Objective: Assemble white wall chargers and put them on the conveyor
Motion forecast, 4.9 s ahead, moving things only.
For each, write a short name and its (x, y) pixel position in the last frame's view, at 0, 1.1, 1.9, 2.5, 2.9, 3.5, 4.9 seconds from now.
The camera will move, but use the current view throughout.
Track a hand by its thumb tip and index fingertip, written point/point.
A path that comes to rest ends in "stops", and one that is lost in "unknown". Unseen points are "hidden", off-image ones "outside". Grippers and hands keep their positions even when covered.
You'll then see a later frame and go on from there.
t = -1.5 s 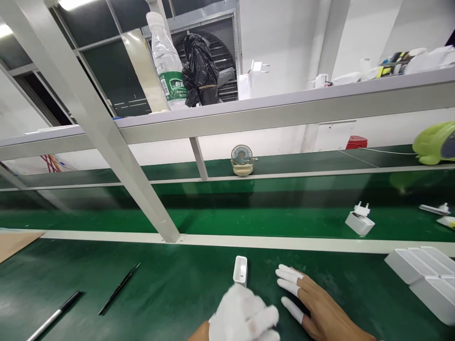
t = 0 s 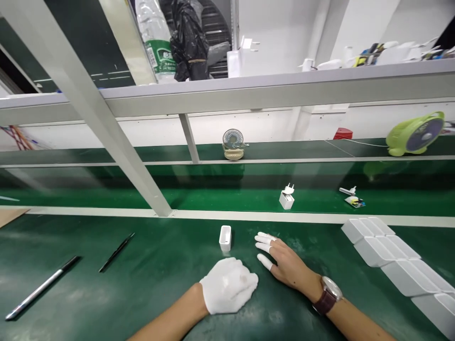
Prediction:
white plastic charger shell: (225, 238) (225, 238) (225, 238) (225, 238) (227, 241) (239, 260) (244, 275)
charger circuit board with wired plug cap: (353, 199) (353, 199) (260, 230) (250, 271) (254, 260) (248, 252) (252, 256)
right hand: (263, 257)/(255, 245) (281, 220)/(278, 214) (281, 232)/(276, 216) (275, 280)/(268, 243) (279, 265)/(269, 245) (274, 266)/(265, 242) (265, 280)/(258, 254)

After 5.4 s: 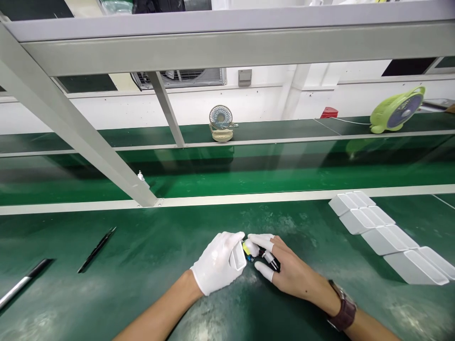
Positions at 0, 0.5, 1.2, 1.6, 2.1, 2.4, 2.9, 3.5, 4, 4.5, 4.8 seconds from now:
left hand: (239, 253)/(247, 236) (240, 254)/(242, 228) (241, 261)/(237, 223) (244, 260)/(240, 227) (248, 266)/(244, 229) (248, 264)/(245, 229) (247, 262)/(247, 230) (248, 263)/(247, 228) (248, 263)/(248, 230) (247, 262)/(248, 231) (247, 262)/(249, 235)
right hand: (262, 262)/(251, 237) (267, 258)/(252, 237) (270, 253)/(264, 235) (265, 268)/(258, 247) (264, 267)/(255, 246) (264, 267)/(256, 243) (265, 267)/(254, 245) (264, 267)/(253, 246) (263, 267)/(253, 244) (263, 268)/(253, 247) (264, 269)/(255, 248)

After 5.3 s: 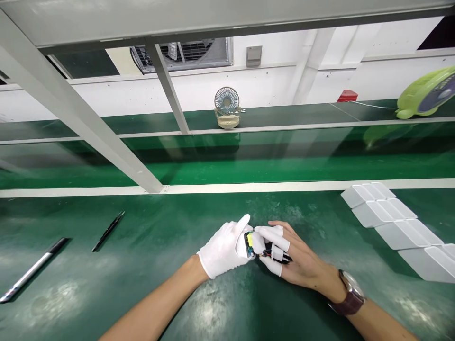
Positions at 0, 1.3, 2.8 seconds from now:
white plastic charger shell: (244, 245) (245, 245) (229, 227)
charger circuit board with wired plug cap: (257, 244) (256, 245) (241, 225)
left hand: (252, 248)/(253, 221) (251, 249)/(251, 217) (235, 224)/(234, 208)
right hand: (267, 255)/(260, 231) (260, 257)/(255, 228) (251, 242)/(243, 230)

